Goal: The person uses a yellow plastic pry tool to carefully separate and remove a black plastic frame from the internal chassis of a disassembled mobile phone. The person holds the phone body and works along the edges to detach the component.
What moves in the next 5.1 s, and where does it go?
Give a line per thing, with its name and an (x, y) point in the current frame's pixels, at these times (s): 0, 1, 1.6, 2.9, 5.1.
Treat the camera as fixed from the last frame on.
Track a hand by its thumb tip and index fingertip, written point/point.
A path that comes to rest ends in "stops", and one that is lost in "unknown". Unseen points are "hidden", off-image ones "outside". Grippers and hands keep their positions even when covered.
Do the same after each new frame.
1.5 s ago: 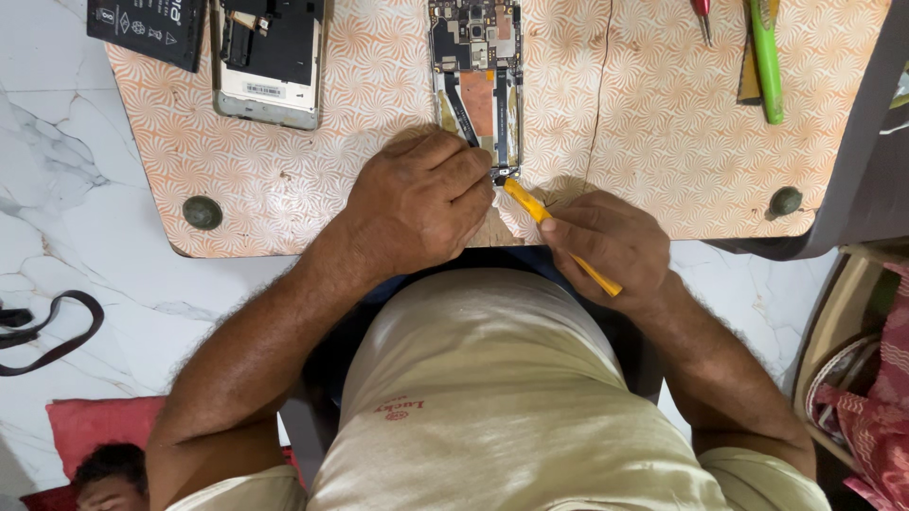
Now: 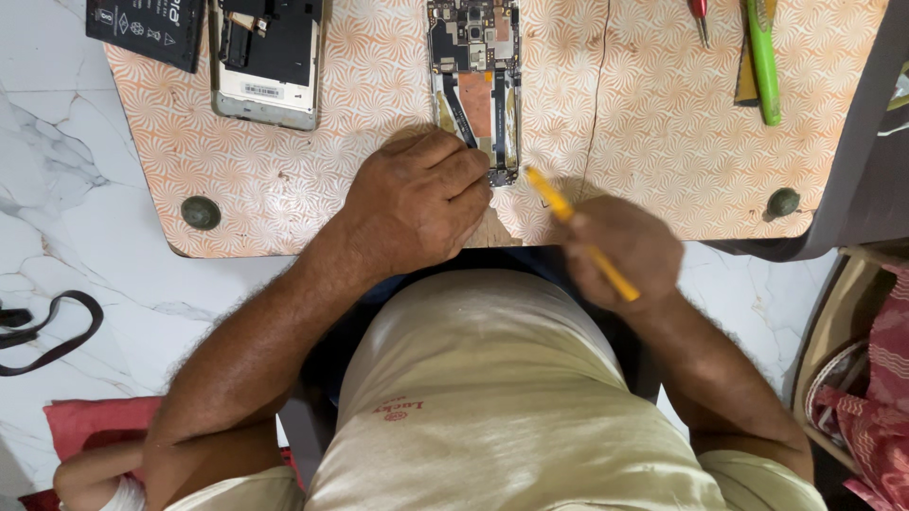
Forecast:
yellow plastic pry tool: (581, 234) (616, 180) (621, 164) (634, 146) (682, 121)
left hand: (486, 200)/(481, 185) (487, 202)/(485, 186) (483, 196)/(474, 194) (266, 38)/(264, 28) (468, 114)/(465, 114)
right hand: (570, 228)/(575, 212) (611, 196)/(615, 166) (617, 178)/(624, 139) (621, 145)/(627, 106) unknown

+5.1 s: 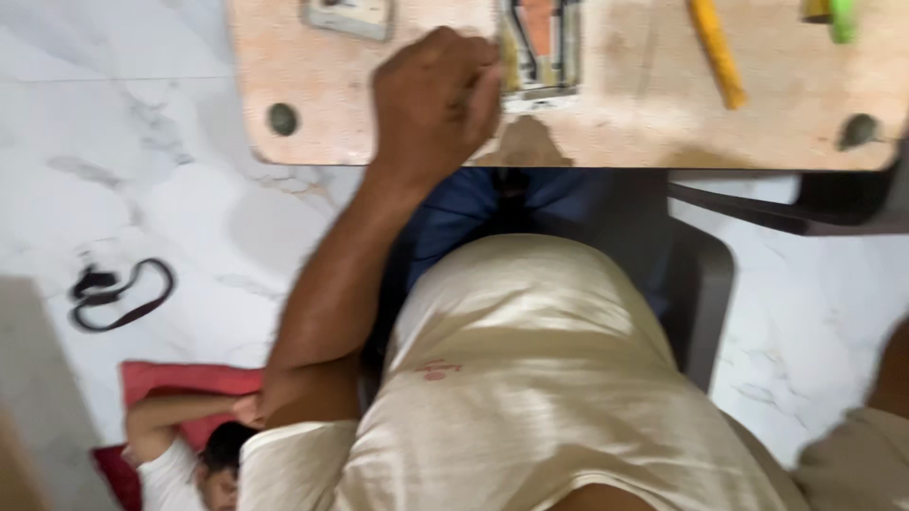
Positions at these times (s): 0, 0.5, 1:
left hand: (502, 59)/(498, 56) (478, 160)/(471, 157) outside

